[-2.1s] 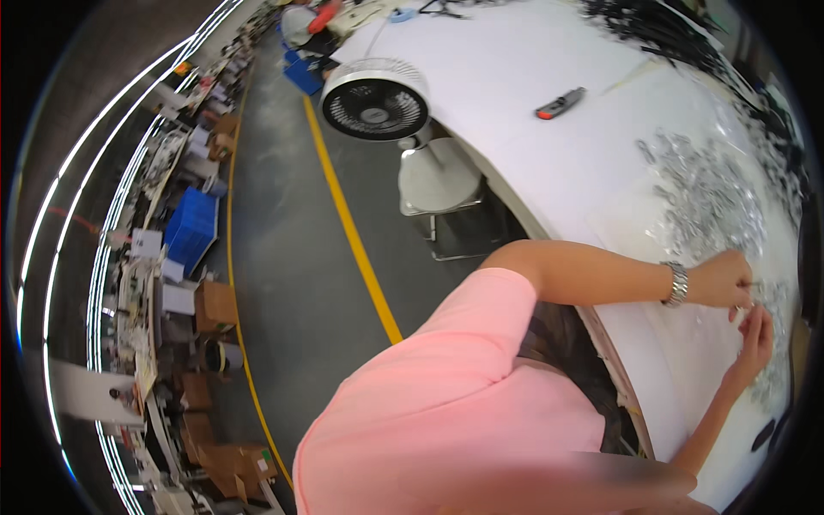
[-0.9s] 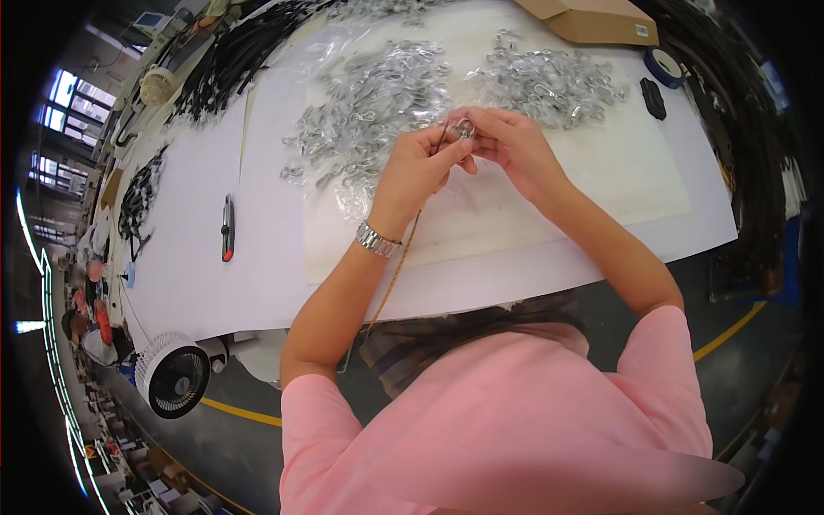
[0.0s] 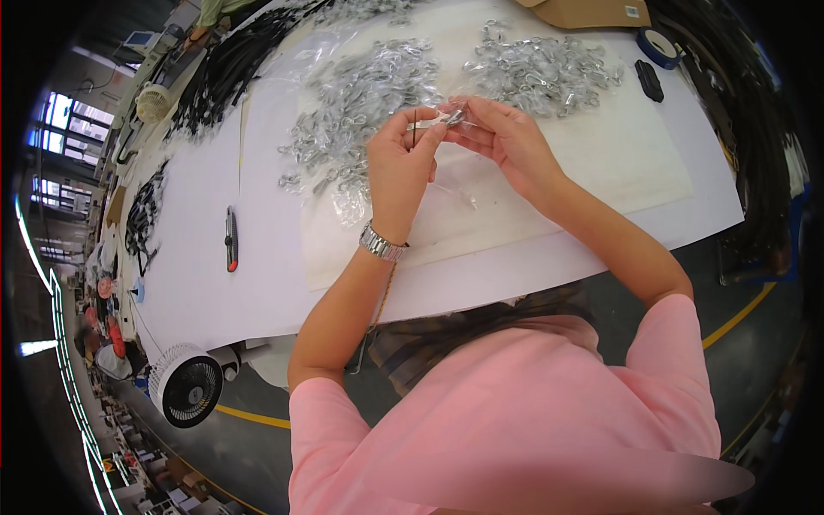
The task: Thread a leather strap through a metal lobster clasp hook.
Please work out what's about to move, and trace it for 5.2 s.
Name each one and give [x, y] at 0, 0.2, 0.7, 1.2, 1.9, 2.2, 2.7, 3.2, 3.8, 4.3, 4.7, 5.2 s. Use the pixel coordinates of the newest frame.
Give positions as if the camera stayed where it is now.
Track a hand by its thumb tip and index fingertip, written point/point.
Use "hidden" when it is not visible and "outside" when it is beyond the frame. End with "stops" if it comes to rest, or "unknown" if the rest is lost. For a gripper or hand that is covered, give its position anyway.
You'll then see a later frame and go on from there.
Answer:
yellow-handled pointed tool with cord: [413, 138] [414, 134] [395, 148] [412, 134] [410, 160] [417, 157] [389, 125] [382, 130] [391, 130] [390, 135] [406, 137] [425, 132]
silver lobster clasp: [449, 118] [451, 116] [457, 124] [447, 140] [445, 135] [448, 125] hidden hidden hidden hidden hidden hidden
silver lobster clasp: hidden hidden hidden hidden hidden hidden hidden [435, 84] [431, 118] [441, 117] [447, 116] [461, 104]
left hand: [444, 124]/[441, 119] [446, 119]/[436, 108] [422, 111]/[435, 112] [439, 124]/[432, 135] [439, 141]/[455, 122] [441, 138]/[452, 124] [398, 109]/[417, 114] [397, 109]/[413, 115] [416, 116]/[423, 132] [421, 111]/[425, 124] [435, 117]/[441, 126] [455, 121]/[464, 129]
right hand: [478, 97]/[455, 101] [477, 101]/[453, 102] [464, 102]/[444, 117] [445, 145]/[450, 156] [453, 141]/[456, 160] [452, 133]/[456, 155] [489, 76]/[477, 77] [451, 90]/[453, 86] [443, 101]/[444, 106] [457, 99]/[456, 106] [460, 93]/[459, 103] [472, 71]/[470, 83]

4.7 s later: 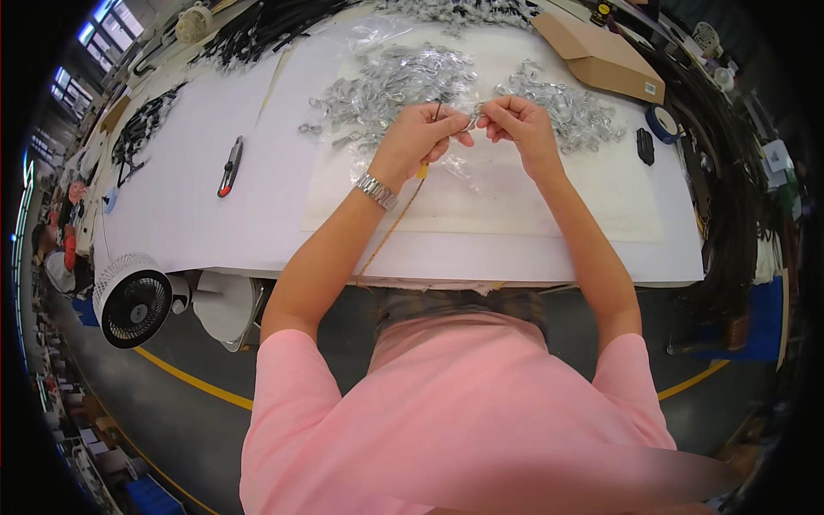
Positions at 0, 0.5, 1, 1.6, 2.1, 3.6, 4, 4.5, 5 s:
yellow-handled pointed tool with cord: [434, 124] [451, 126] [443, 129] [444, 136] [434, 122] [424, 126] [426, 125] [436, 127] [404, 122]
silver lobster clasp: [474, 118] [489, 113] [476, 117] [475, 130] [454, 122] [464, 118] [465, 115] [474, 113] [440, 143]
left hand: [465, 115]/[465, 125] [480, 124]/[483, 134] [473, 127]/[475, 138] [476, 139]/[475, 144] [457, 116]/[461, 125] [457, 113]/[462, 114] [459, 110]/[459, 104] [468, 118]/[470, 108] [440, 116]/[432, 127]
right hand: [491, 104]/[486, 112] [508, 90]/[501, 99] [493, 97]/[471, 108] [498, 99]/[471, 110] [505, 103]/[477, 111] [504, 107]/[478, 114] [502, 108]/[476, 112] [482, 114]/[454, 121] [446, 135]/[435, 148]

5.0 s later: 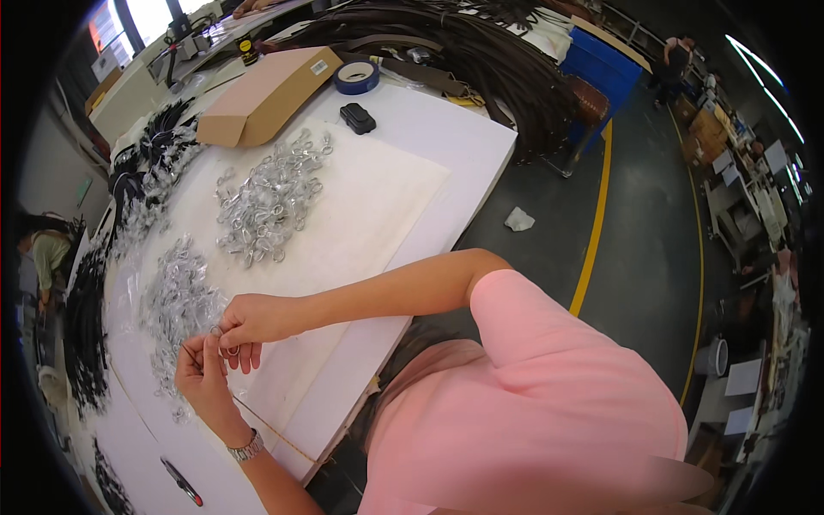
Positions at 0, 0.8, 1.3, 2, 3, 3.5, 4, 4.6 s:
yellow-handled pointed tool with cord: [198, 367] [212, 344] [206, 351] [221, 356] [184, 411] [201, 367] [214, 334] [212, 344]
silver lobster clasp: [229, 348] [234, 327] [227, 327] [227, 322] hidden hidden hidden hidden
silver lobster clasp: hidden hidden hidden hidden [216, 382] [231, 328] [248, 307] [247, 308]
left hand: [207, 333]/[213, 344] [215, 325]/[225, 322] [213, 326]/[215, 327] [228, 331]/[230, 308] [175, 394]/[183, 383] [205, 347]/[215, 340] [227, 314]/[236, 322] [220, 320]/[223, 319]
right hand: [224, 340]/[231, 353] [228, 320]/[236, 335] [234, 330]/[244, 324] [231, 320]/[248, 333] [239, 377]/[237, 376] [216, 317]/[222, 322] [233, 298]/[242, 302] [230, 302]/[239, 307]

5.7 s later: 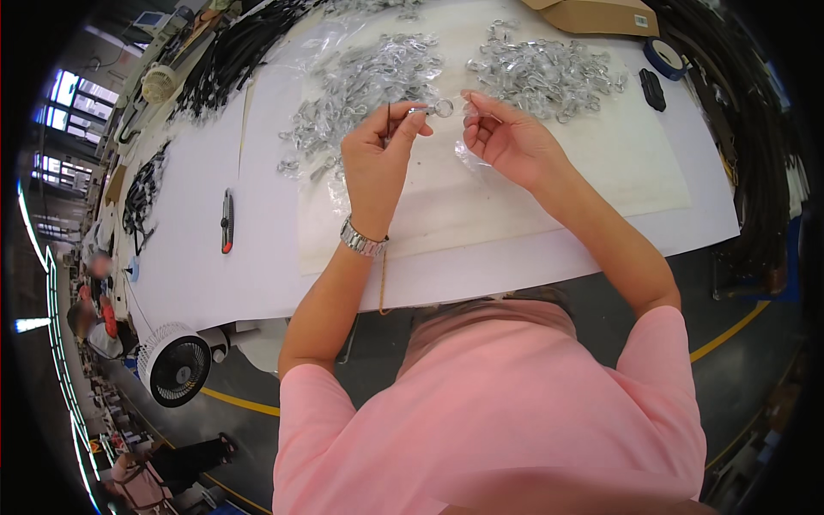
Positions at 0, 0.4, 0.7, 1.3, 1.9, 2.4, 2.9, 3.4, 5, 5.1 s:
yellow-handled pointed tool with cord: [388, 135] [400, 133] [394, 130] [415, 161] [419, 156] [416, 160] [410, 161] [404, 158] [413, 145] [416, 145]
silver lobster clasp: [434, 109] [438, 123] [427, 121] [433, 139] [455, 155] [459, 143] [451, 145] [446, 141] [449, 114] [452, 113]
left hand: [423, 117]/[425, 113] [426, 116]/[430, 111] [413, 109]/[419, 112] [428, 124]/[444, 124] [459, 159]/[464, 136] [456, 161]/[454, 165] [447, 155]/[445, 156] [438, 152]/[438, 154] [443, 128]/[442, 136] [444, 126]/[443, 135]
right hand: [477, 98]/[466, 100] [476, 93]/[472, 98] [481, 91]/[464, 93] [469, 98]/[459, 101] [470, 97]/[470, 104] [457, 103]/[446, 107] [462, 99]/[455, 112] [462, 100]/[453, 109] [456, 110]/[434, 119] [458, 111]/[436, 120]

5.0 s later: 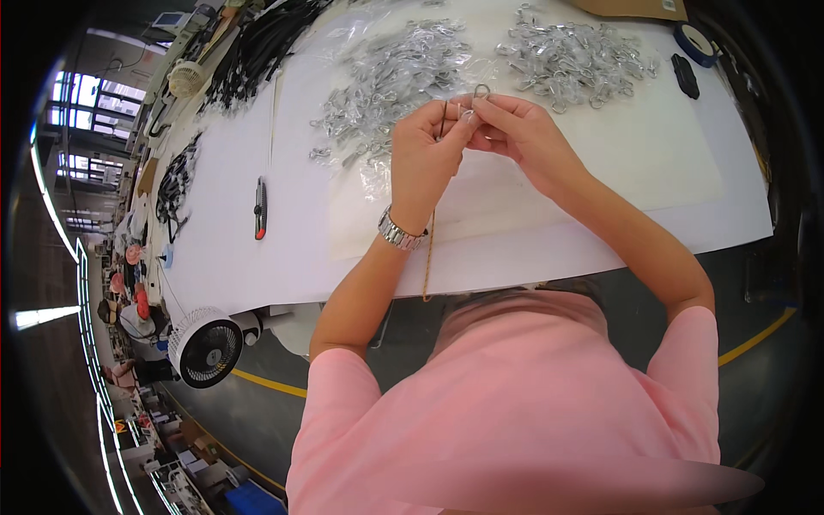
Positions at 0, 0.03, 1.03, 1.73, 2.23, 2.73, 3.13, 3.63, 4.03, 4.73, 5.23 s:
yellow-handled pointed tool with cord: [442, 133] [444, 132] [473, 108] [430, 97] [481, 123] [471, 97] [408, 92] [404, 90] [404, 90] [399, 85] [431, 106]
silver lobster clasp: [478, 100] [480, 99] [496, 104] [505, 103] [505, 103] hidden hidden hidden hidden hidden hidden
silver lobster clasp: hidden hidden hidden hidden hidden hidden hidden hidden [461, 66] [452, 67] [486, 100]
left hand: [472, 115]/[471, 123] [473, 113]/[472, 122] [480, 111]/[476, 115] [447, 96]/[454, 102] [492, 124]/[499, 137] [471, 102]/[481, 105] [411, 79]/[431, 87] [408, 78]/[428, 88] [407, 79]/[426, 86] [406, 72]/[410, 77] [442, 94]/[445, 111]
right hand: [485, 96]/[463, 106] [486, 97]/[465, 106] [500, 118]/[496, 121] [508, 102]/[510, 123] [518, 101]/[513, 114] [561, 49]/[537, 48] [457, 74]/[447, 47] [455, 64]/[442, 43] [471, 69]/[452, 53] [456, 57]/[453, 55] [487, 101]/[480, 106]

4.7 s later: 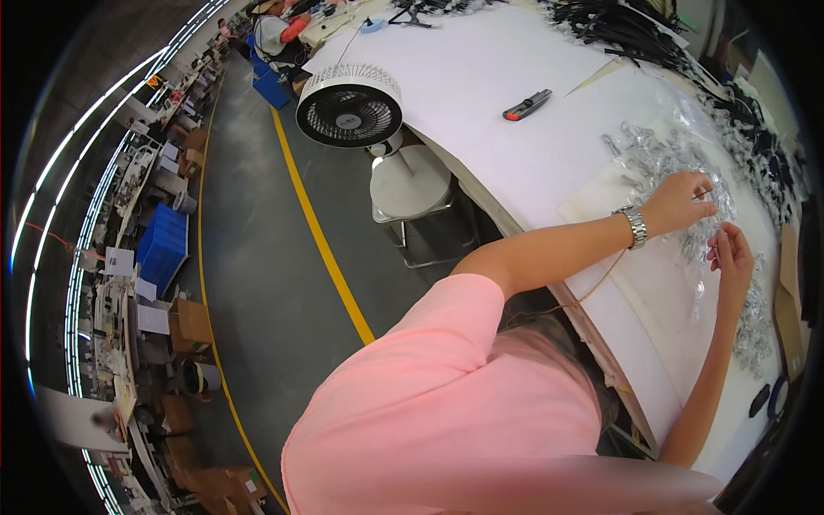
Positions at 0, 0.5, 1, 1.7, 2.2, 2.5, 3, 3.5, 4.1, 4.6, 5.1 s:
yellow-handled pointed tool with cord: [697, 197] [692, 229] [691, 219] [690, 237] [685, 234] [699, 271] [701, 263] [703, 263] [697, 268] [691, 253] [690, 237]
silver lobster clasp: [715, 228] [708, 267] [707, 253] [700, 273] [699, 266] [701, 289] [700, 294] [720, 280] [711, 276] [706, 266] [708, 264]
left hand: [708, 200]/[704, 203] [705, 235]/[691, 241] [708, 236]/[692, 243] [704, 260]/[702, 258] [705, 254]/[688, 256] [703, 274]/[688, 267] [705, 271]/[694, 265] [712, 276]/[705, 270] [708, 282]/[699, 295] [706, 271]/[702, 275] [709, 256]/[708, 261]
right hand: [724, 229]/[721, 224] [709, 269]/[701, 264] [719, 259]/[705, 264] [708, 272]/[696, 282] [704, 275]/[694, 274] [704, 285]/[694, 287] [704, 283]/[694, 288] [736, 268]/[724, 251] [736, 267]/[716, 246] [728, 272]/[715, 260] [736, 273]/[721, 261]

